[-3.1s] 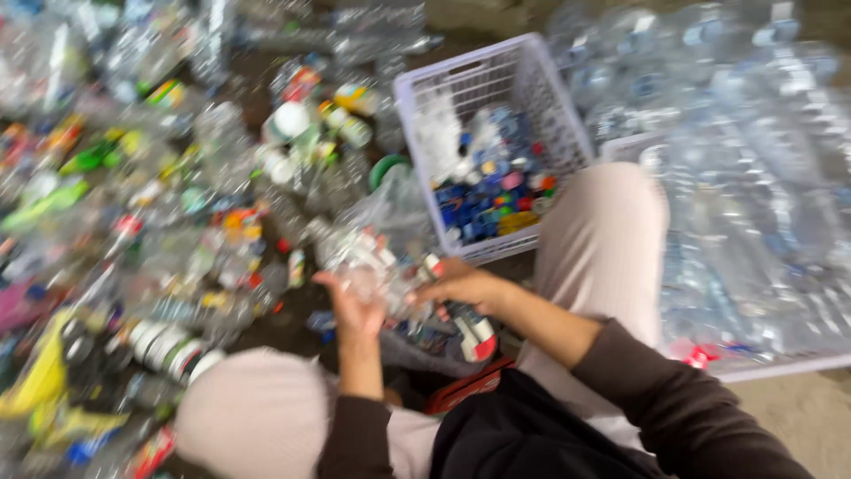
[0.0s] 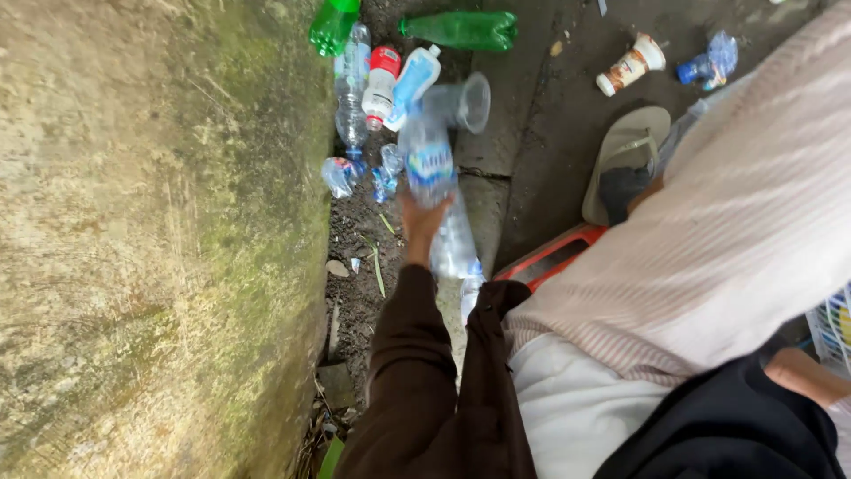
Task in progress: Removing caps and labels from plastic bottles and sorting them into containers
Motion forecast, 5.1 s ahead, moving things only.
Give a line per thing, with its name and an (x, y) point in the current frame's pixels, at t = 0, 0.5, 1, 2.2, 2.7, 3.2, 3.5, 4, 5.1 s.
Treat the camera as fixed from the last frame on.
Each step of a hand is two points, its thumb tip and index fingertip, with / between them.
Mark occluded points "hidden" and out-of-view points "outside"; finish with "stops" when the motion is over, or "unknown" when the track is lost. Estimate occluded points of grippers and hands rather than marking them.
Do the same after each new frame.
large clear Aqua bottle: (436, 186) (674, 4) outside outside outside outside outside outside outside
blue Aqua label: (429, 162) (587, 125) outside outside outside outside outside outside outside
left hand: (456, 199)/(411, 190) outside outside outside outside outside outside outside outside

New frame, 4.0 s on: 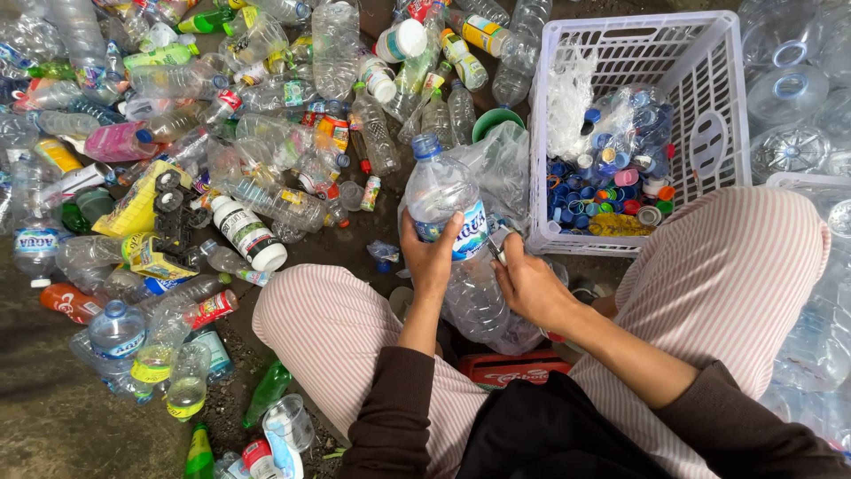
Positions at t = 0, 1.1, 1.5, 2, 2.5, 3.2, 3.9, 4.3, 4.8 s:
large clear Aqua bottle: (459, 239) (474, 243) (478, 245) (479, 244) (477, 239) (478, 238) (479, 236) (486, 247) (482, 247)
blue Aqua label: (456, 232) (467, 230) (471, 231) (469, 227) (474, 228) (477, 230) (480, 228) (445, 222) (434, 223)
red and white utility knife: (503, 259) (528, 258) (523, 232) (541, 219) (532, 228) (538, 226) (538, 217) (566, 211) (531, 252)
left hand: (470, 214)/(430, 194) (457, 215)/(446, 198) (462, 215)/(441, 192) (503, 232)/(450, 190) (502, 232)/(450, 186) (505, 231)/(446, 184) (511, 231)/(449, 182) (446, 207)/(443, 197) (433, 213)/(445, 216)
right hand: (495, 269)/(506, 258) (481, 250)/(508, 216) (500, 234)/(511, 226) (524, 216)/(533, 215) (503, 225)/(516, 220) (509, 219)/(522, 230) (521, 214)/(525, 213) (549, 199)/(548, 197) (473, 253)/(504, 186)

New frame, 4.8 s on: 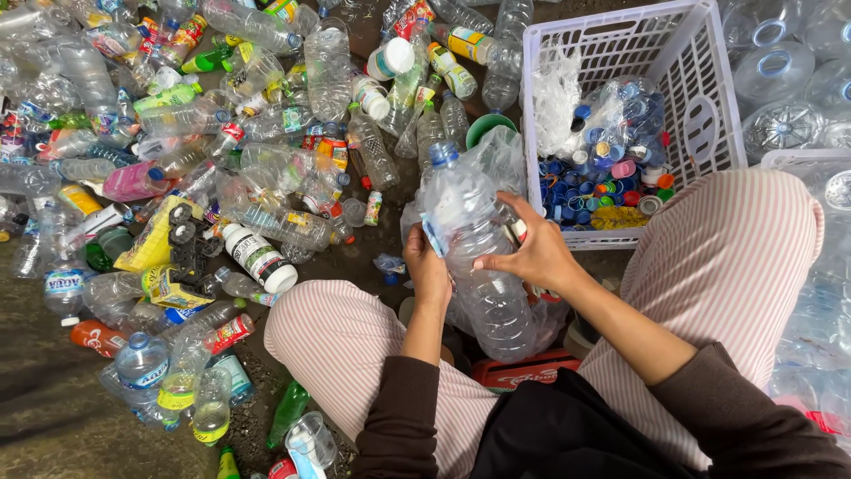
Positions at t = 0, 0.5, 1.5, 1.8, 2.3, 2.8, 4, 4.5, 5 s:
large clear Aqua bottle: (479, 253) (470, 258) (625, 149) (600, 171) (468, 234) (484, 250) (479, 259) (498, 245) (488, 233)
blue Aqua label: (431, 233) (408, 229) (452, 242) (459, 248) hidden hidden hidden hidden hidden
red and white utility knife: (527, 253) (510, 244) (666, 199) (637, 215) (544, 257) (530, 300) (552, 262) (514, 303) (527, 316)
left hand: (429, 224)/(441, 225) (401, 228)/(418, 227) (457, 251)/(456, 261) (474, 248)/(455, 254) (483, 235)/(425, 181) (489, 267)/(458, 225) (427, 249)/(430, 241) (451, 240)/(449, 244) (459, 244)/(455, 253)
right hand: (469, 259)/(495, 190) (461, 271)/(482, 199) (665, 149)/(665, 117) (616, 182)/(643, 127) (493, 255)/(512, 195) (497, 256)/(504, 246) (512, 226)/(522, 226) (487, 271)/(496, 267) (494, 271)/(503, 267)

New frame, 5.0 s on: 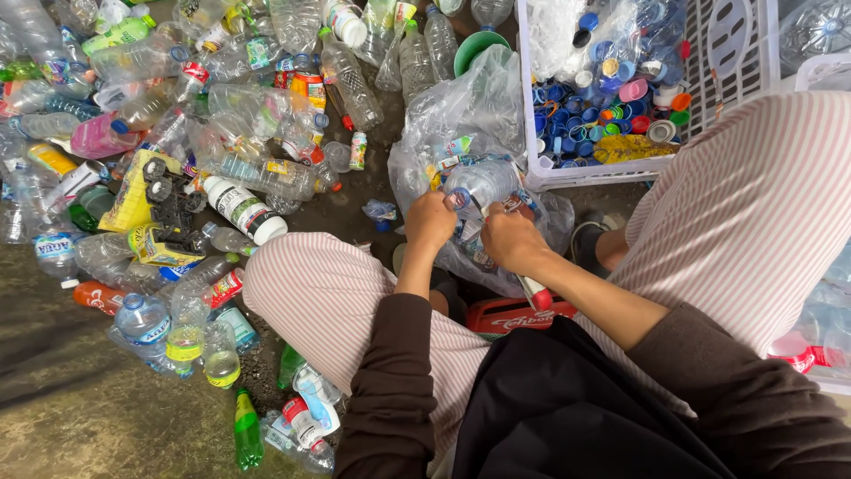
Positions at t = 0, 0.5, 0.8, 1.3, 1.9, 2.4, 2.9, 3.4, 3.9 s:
large clear Aqua bottle: (481, 186) (482, 185) (482, 185) (486, 180) (485, 180) (481, 182) (471, 169) (449, 180) (399, 130)
red and white utility knife: (524, 273) (520, 283) (525, 285) (555, 247) (550, 227) (482, 191) (472, 181) (534, 131) (498, 187)
left hand: (450, 200)/(448, 209) (459, 208)/(454, 213) (458, 212)/(452, 215) (451, 211)/(446, 213) (446, 209)/(441, 212) (452, 204)/(444, 209) (446, 208)/(444, 206) (390, 189)/(389, 185) (378, 174)/(376, 172)
right hand: (489, 227)/(498, 223) (492, 233)/(499, 223) (493, 238)/(499, 218) (506, 218)/(500, 205) (501, 213)/(493, 200) (482, 213)/(483, 195) (475, 198)/(482, 193) (519, 151)/(527, 155) (472, 173)/(481, 171)

